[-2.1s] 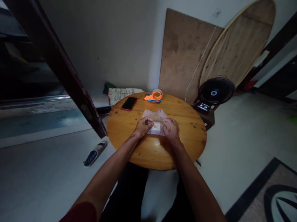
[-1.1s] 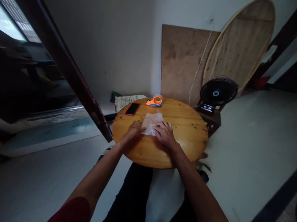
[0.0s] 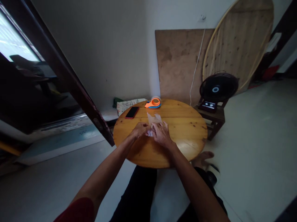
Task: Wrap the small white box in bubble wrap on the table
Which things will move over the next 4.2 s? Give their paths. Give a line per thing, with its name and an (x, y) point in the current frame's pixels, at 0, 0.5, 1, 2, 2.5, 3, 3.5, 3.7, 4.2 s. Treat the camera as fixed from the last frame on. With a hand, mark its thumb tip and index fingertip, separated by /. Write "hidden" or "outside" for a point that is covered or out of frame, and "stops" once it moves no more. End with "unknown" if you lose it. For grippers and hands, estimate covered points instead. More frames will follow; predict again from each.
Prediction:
left hand: (151, 128)/(150, 129) (153, 132)/(154, 132) (153, 133)/(156, 131) (153, 133)/(156, 130) (151, 129)/(150, 125) (154, 129)/(152, 128) (152, 131)/(152, 128) (152, 130)/(153, 128) (152, 132)/(156, 125)
right hand: (153, 132)/(151, 125) (162, 128)/(159, 125) (165, 127)/(168, 124) unknown

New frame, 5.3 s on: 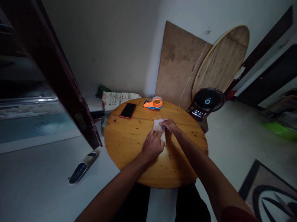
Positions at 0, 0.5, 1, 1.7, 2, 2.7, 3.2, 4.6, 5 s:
translucent bubble wrap sheet: (160, 129) (162, 131) (161, 140) (160, 141) (162, 141) (161, 138) (160, 141) (160, 142) (163, 143)

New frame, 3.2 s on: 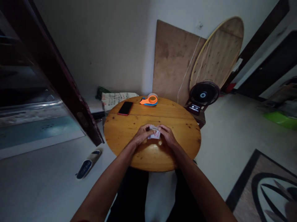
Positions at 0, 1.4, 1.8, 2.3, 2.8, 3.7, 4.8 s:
left hand: (156, 132)/(155, 128) (156, 131)/(155, 129) (158, 134)/(157, 128) (156, 131)/(155, 129) (153, 129)/(153, 126) (150, 128)/(155, 128) (152, 129)/(152, 122)

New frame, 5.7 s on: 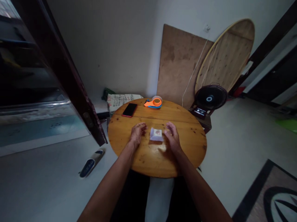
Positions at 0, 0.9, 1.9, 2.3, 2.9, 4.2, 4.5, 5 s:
left hand: (145, 125)/(145, 124) (154, 132)/(153, 125) (156, 134)/(153, 123) (155, 133)/(155, 125) (157, 132)/(155, 126) (154, 131)/(153, 125) (155, 133)/(153, 124) (156, 134)/(153, 123)
right hand: (166, 131)/(168, 123) (162, 133)/(163, 126) (158, 124)/(157, 124) (158, 136)/(156, 132) (159, 139)/(156, 135) (163, 138)/(162, 130) (163, 135)/(162, 128) (157, 125)/(157, 125)

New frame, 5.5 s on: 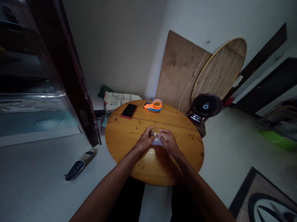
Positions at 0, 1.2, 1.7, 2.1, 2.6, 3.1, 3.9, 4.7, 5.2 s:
left hand: (157, 136)/(154, 127) (156, 136)/(153, 128) (156, 136)/(154, 128) (153, 134)/(151, 127) (153, 135)/(151, 126) (154, 135)/(151, 125) (157, 139)/(161, 133) (154, 135)/(156, 129) (156, 135)/(155, 128)
right hand: (160, 137)/(156, 136) (160, 143)/(161, 134) (158, 143)/(159, 134) (159, 143)/(157, 136) (159, 143)/(157, 136) (163, 138)/(162, 131) (164, 137)/(163, 131) (161, 143)/(161, 133) (163, 138)/(160, 137)

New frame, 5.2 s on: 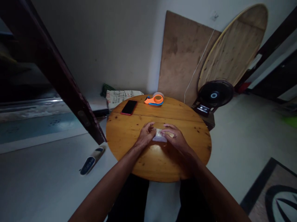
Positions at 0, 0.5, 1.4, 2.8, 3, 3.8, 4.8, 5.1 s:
translucent bubble wrap sheet: (160, 136) (159, 135) (160, 135) (161, 130) (161, 131) (161, 126) (156, 127) (159, 129)
left hand: (156, 131)/(155, 124) (156, 132)/(156, 124) (157, 132)/(156, 124) (159, 132)/(155, 121) (156, 132)/(156, 124) (161, 135)/(160, 128) (154, 133)/(154, 124) (152, 131)/(153, 127)
right hand: (163, 134)/(161, 132) (162, 130)/(160, 132) (168, 127)/(164, 125) (169, 111)/(169, 115) (171, 122)/(171, 122) (164, 126)/(165, 123) (160, 125)/(159, 128) (171, 132)/(172, 141)

